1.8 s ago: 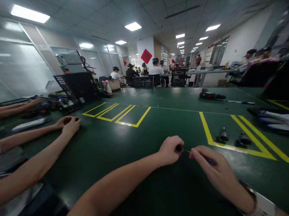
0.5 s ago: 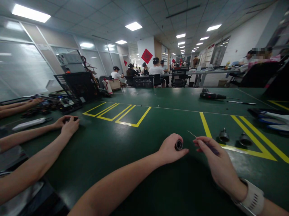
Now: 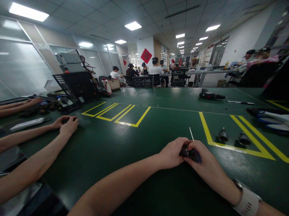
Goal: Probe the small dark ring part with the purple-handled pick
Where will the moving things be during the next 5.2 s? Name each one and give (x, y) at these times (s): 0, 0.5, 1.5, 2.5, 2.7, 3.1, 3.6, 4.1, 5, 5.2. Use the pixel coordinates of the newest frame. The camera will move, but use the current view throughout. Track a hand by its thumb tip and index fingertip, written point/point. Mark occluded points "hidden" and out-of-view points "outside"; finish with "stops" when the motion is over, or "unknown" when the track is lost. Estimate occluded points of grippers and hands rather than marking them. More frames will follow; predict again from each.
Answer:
purple-handled pick: (195, 150) (216, 126) (225, 133) (190, 149) (189, 152) (194, 158) (198, 154) stops
dark metal ring socket with shank: (185, 152) (205, 136) (209, 137) (197, 121) stops
dark metal ring socket with shank: (223, 136) (223, 136) (218, 138) (181, 146) (178, 147) (174, 149) (169, 146) (168, 139) stops
left hand: (187, 159)/(191, 144) (188, 157)/(191, 139) (188, 157)/(194, 147) (187, 152)/(190, 146) (186, 157)/(189, 147) (177, 156)/(182, 151) (174, 152)/(176, 145) (165, 136)/(166, 133) (169, 143)/(167, 133) (170, 145)/(166, 134)
right hand: (187, 156)/(187, 153) (207, 138)/(206, 138) (219, 134)/(218, 135) (185, 157)/(185, 155) (185, 158)/(183, 159) (191, 160)/(185, 159) (191, 153)/(186, 150) (193, 149)/(186, 153) (188, 148)/(189, 160) (189, 149)/(185, 154)

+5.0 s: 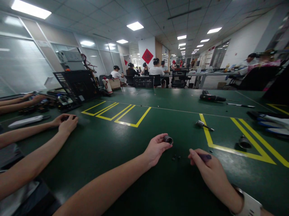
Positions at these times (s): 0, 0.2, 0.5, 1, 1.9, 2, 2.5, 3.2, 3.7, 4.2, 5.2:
purple-handled pick: (201, 157) (199, 156) (193, 158) (189, 160) (189, 162) (188, 162) (198, 162) (197, 165) (190, 161) (190, 163) (202, 165)
left hand: (169, 144)/(167, 134) (171, 146)/(167, 135) (171, 146)/(168, 136) (171, 147)/(171, 138) (171, 144)/(172, 137) (171, 143)/(172, 137) (168, 145)/(168, 135) (169, 144)/(167, 133) (171, 144)/(170, 135) (173, 144)/(172, 139) (171, 143)/(172, 138)
right hand: (189, 151)/(189, 163) (190, 151)/(186, 156) (186, 156)/(182, 155) (182, 160)/(177, 157) (182, 162)/(176, 158) (182, 163)/(176, 157) (189, 155)/(187, 167) (188, 160)/(186, 170) (183, 163)/(178, 157) (183, 163)/(178, 158) (192, 157)/(190, 167)

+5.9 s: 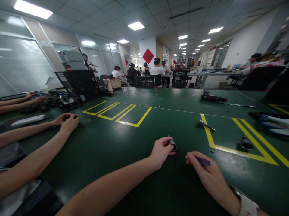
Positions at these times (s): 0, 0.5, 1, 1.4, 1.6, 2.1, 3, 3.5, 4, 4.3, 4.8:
purple-handled pick: (197, 160) (200, 160) (194, 159) (194, 160) (194, 161) (195, 164) (196, 169) (196, 154) (203, 140) (203, 141) hidden
dark metal ring socket with shank: (172, 144) (172, 143) (174, 144) (176, 145) (175, 144) (175, 145) (174, 148) (178, 153) (183, 158) (195, 160) (239, 170)
left hand: (173, 146)/(174, 138) (172, 145)/(171, 138) (174, 146)/(174, 138) (176, 146)/(177, 138) (177, 147)/(176, 137) (176, 145)/(175, 139) (174, 146)/(174, 142) (181, 158)/(183, 151) (183, 165)/(187, 156) (196, 166)/(199, 158) (211, 140)/(203, 132)
right hand: (188, 154)/(187, 163) (192, 155)/(187, 159) (187, 158)/(182, 155) (186, 159)/(182, 156) (187, 160)/(182, 159) (187, 163)/(183, 160) (188, 168)/(181, 161) (190, 155)/(185, 152) (208, 149)/(199, 146) (212, 148)/(204, 149) (224, 145)/(212, 144)

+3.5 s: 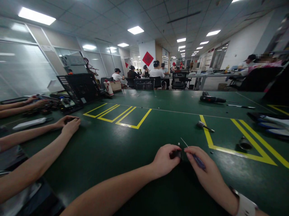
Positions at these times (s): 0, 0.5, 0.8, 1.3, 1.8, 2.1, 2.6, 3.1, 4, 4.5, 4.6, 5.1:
purple-handled pick: (194, 155) (202, 141) (201, 142) hidden hidden hidden hidden (191, 155) (204, 147) (202, 149) (206, 148) (203, 149)
dark metal ring socket with shank: (200, 124) (200, 124) (200, 124) (200, 124) (200, 124) (199, 125) (179, 135) (178, 155) (171, 137) (174, 141) (175, 141) (176, 144)
dark metal ring socket with shank: (177, 154) (180, 158) (192, 160) (234, 170) stops
left hand: (180, 159)/(182, 152) (182, 166)/(186, 157) (195, 167)/(198, 159) (209, 141)/(201, 133) (198, 126)/(200, 120) (199, 128)/(198, 124) (180, 140)/(182, 132) (176, 158)/(183, 153) (173, 143)/(172, 134) (176, 147)/(175, 135) (177, 146)/(176, 135) (177, 148)/(177, 138)
right hand: (188, 156)/(184, 154) (206, 150)/(198, 147) (211, 149)/(203, 150) (222, 146)/(211, 145) (221, 145)/(212, 146) (219, 146)/(210, 147) (214, 149)/(205, 148) (194, 161)/(187, 160) (198, 147)/(198, 154) (195, 149)/(195, 154) (200, 147)/(197, 150) (196, 148)/(195, 153)

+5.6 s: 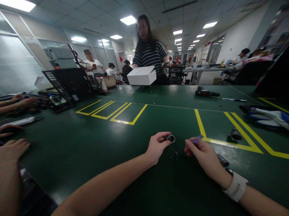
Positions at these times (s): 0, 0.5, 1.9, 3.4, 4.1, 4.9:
purple-handled pick: (191, 143) (193, 144) (192, 144) (192, 146) (185, 154) (181, 154)
right hand: (185, 140)/(185, 144) (188, 145)/(184, 141) (188, 138)/(186, 144) (186, 146)/(183, 144) (180, 156)/(175, 150) (175, 153)/(174, 158)

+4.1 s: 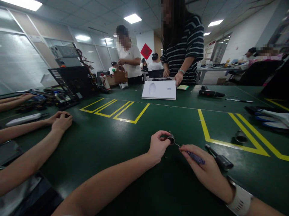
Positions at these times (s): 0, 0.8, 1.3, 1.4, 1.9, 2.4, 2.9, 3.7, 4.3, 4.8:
purple-handled pick: (189, 154) (184, 154) (186, 156) (187, 156) (194, 149) (191, 152) (189, 154) (185, 152) (197, 160) (196, 158)
dark metal ring socket with shank: (171, 140) (169, 139) (169, 139) (170, 139) (171, 138) (173, 140) (172, 141) (157, 128) (170, 147) (170, 148)
left hand: (172, 141)/(170, 134) (171, 139)/(169, 134) (171, 139)/(169, 134) (171, 140)/(169, 133) (171, 139)/(170, 133) (174, 140)/(175, 134) (172, 140)/(174, 135) (157, 132)/(160, 126) (179, 153)/(174, 149) (178, 152)/(174, 150)
right hand: (184, 155)/(178, 150) (179, 152)/(177, 157) (180, 154)/(179, 159) (181, 155)/(180, 160) (188, 149)/(183, 146) (186, 153)/(180, 147) (184, 155)/(179, 148) (181, 154)/(177, 151) (190, 157)/(185, 156) (187, 154)/(184, 159)

